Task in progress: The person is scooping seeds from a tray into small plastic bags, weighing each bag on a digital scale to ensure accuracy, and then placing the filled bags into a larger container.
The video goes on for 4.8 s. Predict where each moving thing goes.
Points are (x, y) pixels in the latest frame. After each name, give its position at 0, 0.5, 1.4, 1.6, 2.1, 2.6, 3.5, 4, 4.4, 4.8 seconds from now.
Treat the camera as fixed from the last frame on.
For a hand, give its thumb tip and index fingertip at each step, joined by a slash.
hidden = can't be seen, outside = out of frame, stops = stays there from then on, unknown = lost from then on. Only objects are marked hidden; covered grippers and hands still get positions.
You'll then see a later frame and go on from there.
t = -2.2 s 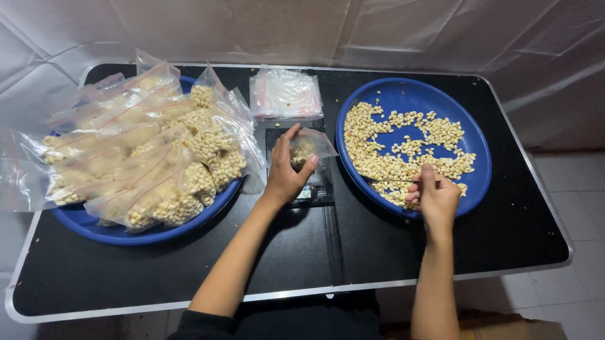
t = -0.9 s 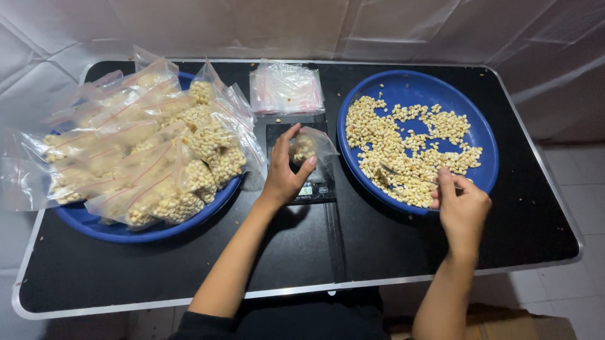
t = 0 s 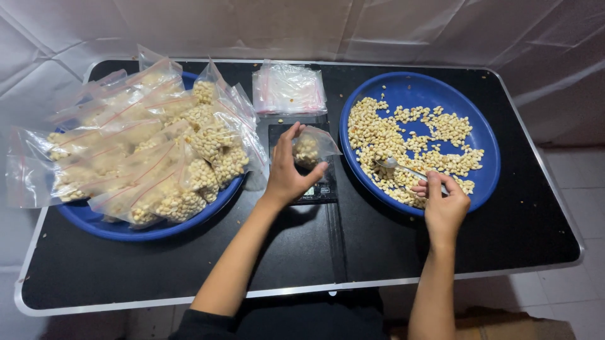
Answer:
metal spoon: (412, 172) (411, 164) (361, 139) (402, 142) (419, 165) (426, 172) (410, 160) (382, 124) (367, 126) (372, 131)
small zip bag of seeds: (311, 148) (318, 141) (313, 138) (314, 140) (317, 145) stops
left hand: (326, 166)/(299, 123) (331, 150)/(303, 112) (327, 147)/(299, 108) (330, 147)/(304, 108) (326, 139)/(328, 134) (319, 139)/(319, 136) (325, 145)/(314, 116) stops
right hand: (433, 173)/(427, 173) (432, 165)/(430, 165) (377, 150)/(375, 146) (420, 145)/(422, 141) (435, 170)/(438, 164) (440, 175)/(442, 170) (429, 163)/(430, 157) (406, 126)/(407, 120) (392, 129)/(390, 122) (395, 144)/(387, 144)

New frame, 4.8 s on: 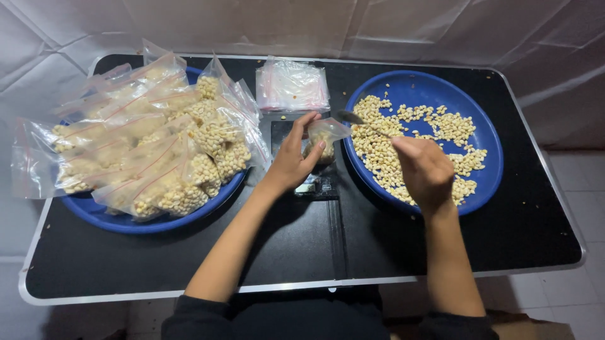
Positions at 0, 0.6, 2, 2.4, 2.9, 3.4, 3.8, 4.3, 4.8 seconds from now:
metal spoon: (372, 128) (419, 158) (405, 168) stops
small zip bag of seeds: (322, 141) (324, 141) (316, 149) (308, 151) (307, 159) (308, 162) (310, 164) (311, 163) (306, 166)
left hand: (324, 144)/(316, 114) (324, 144)/(318, 115) (300, 136)/(299, 115) (289, 138)/(289, 118) (291, 152)/(285, 128) (296, 155)/(290, 131) (303, 158)/(294, 132) (307, 162)/(296, 133) (313, 164)/(303, 135)
right hand: (395, 142)/(387, 142) (436, 157)/(437, 153) (341, 139)/(340, 132) (337, 138)/(335, 131) (327, 154)/(328, 145) (331, 153)/(332, 144) (323, 156)/(330, 142) (317, 160)/(326, 147) (312, 163)/(323, 149)

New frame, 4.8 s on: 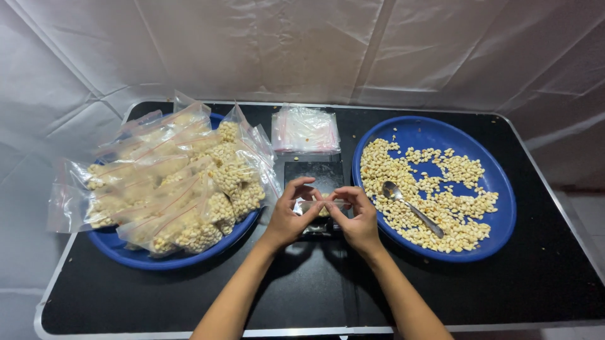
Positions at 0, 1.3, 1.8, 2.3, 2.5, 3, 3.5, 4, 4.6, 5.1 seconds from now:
small zip bag of seeds: (319, 208) (304, 187) (205, 146) (219, 137) (222, 144) (202, 149) stops
small zip bag of seeds: (248, 196) (248, 196) (248, 196) (248, 196) (248, 196) (248, 196) (248, 196) (248, 196) (253, 188) (231, 150)
left hand: (325, 205)/(316, 178) (295, 167)/(299, 162) (195, 113)/(201, 110) (215, 108)/(206, 93) (229, 123)/(214, 105) (263, 178)/(240, 147) (228, 157)/(212, 134) (227, 147)/(180, 121) (263, 184)/(267, 162) (215, 128)/(212, 128)
right hand: (324, 205)/(335, 191) (359, 182)/(365, 178) (355, 184)/(355, 183) (355, 184)/(354, 182) (352, 186)/(352, 185) (351, 188)/(351, 187) (348, 189)/(347, 188) (350, 190)/(348, 188) (349, 190)/(348, 189) (346, 192)/(344, 191)

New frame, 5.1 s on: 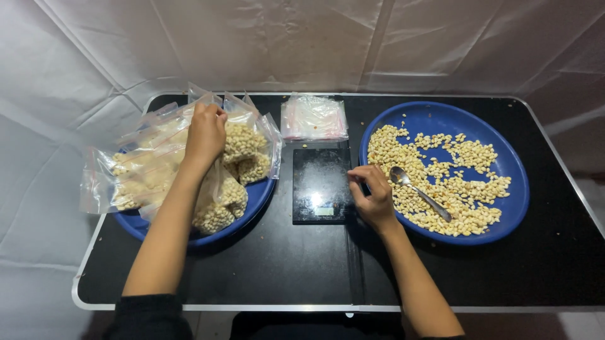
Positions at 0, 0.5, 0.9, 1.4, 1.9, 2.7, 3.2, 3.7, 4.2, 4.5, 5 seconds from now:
empty clear zip bag: hidden hidden hidden hidden (314, 114) (315, 100) (347, 93) (338, 93) (337, 83) (335, 84) (344, 88)
left hand: (225, 117)/(222, 117) (242, 146)/(238, 135) (263, 163)/(248, 137) (288, 162)/(278, 138) (304, 121)/(287, 112) (296, 100)/(299, 103) (321, 102)/(321, 106) (333, 109)/(329, 101) (331, 109)/(329, 110) (329, 114)/(327, 117) (327, 108)/(324, 112)
right hand: (350, 175)/(348, 174) (350, 174)/(348, 173) (349, 176)/(348, 174) (349, 178)/(347, 175) (348, 181)/(344, 177) (349, 176)/(346, 172) (339, 104)/(338, 101) (337, 98)/(340, 95) (330, 108)/(332, 102) (325, 110)/(328, 104) (335, 108)/(336, 109)

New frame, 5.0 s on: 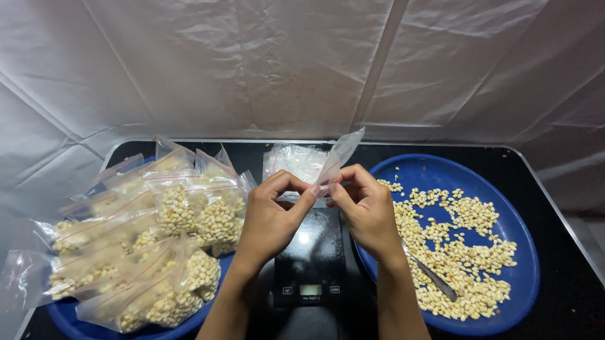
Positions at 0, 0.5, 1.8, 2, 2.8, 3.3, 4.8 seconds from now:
empty clear zip bag: (337, 161) (323, 179) (310, 179) (309, 178) (304, 173) (306, 173) (312, 173)
left hand: (317, 188)/(313, 191) (302, 182)/(300, 187) (279, 162)/(280, 159) (282, 164)/(282, 162) (274, 161)/(276, 159) (283, 167)/(277, 159) (291, 182)/(283, 164)
right hand: (326, 185)/(326, 185) (328, 191)/(330, 194) (334, 176)/(346, 168) (336, 174)/(354, 173) (330, 176)/(341, 163) (330, 175)/(340, 177) (342, 193)/(355, 195)

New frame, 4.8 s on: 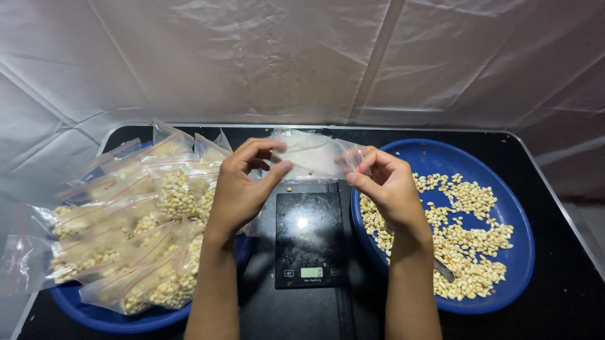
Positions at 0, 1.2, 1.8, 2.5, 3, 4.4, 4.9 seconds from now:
metal spoon: (439, 266) (439, 266) (439, 266) (415, 242) (411, 235) (421, 221) (437, 222)
empty clear zip bag: (314, 156) (323, 144) (320, 174) (316, 175) (318, 176) (320, 182) (348, 200)
left hand: (294, 165)/(285, 147) (287, 146)/(284, 152) (337, 183)/(327, 140) (349, 193)/(315, 145) (345, 191)/(315, 147) (341, 202)/(323, 157) (358, 225)/(348, 182)
right hand: (345, 176)/(358, 178) (362, 160)/(369, 161) (323, 191)/(323, 162) (422, 232)/(426, 225) (430, 245)/(428, 252) (424, 219)/(417, 219) (441, 221)/(440, 224)

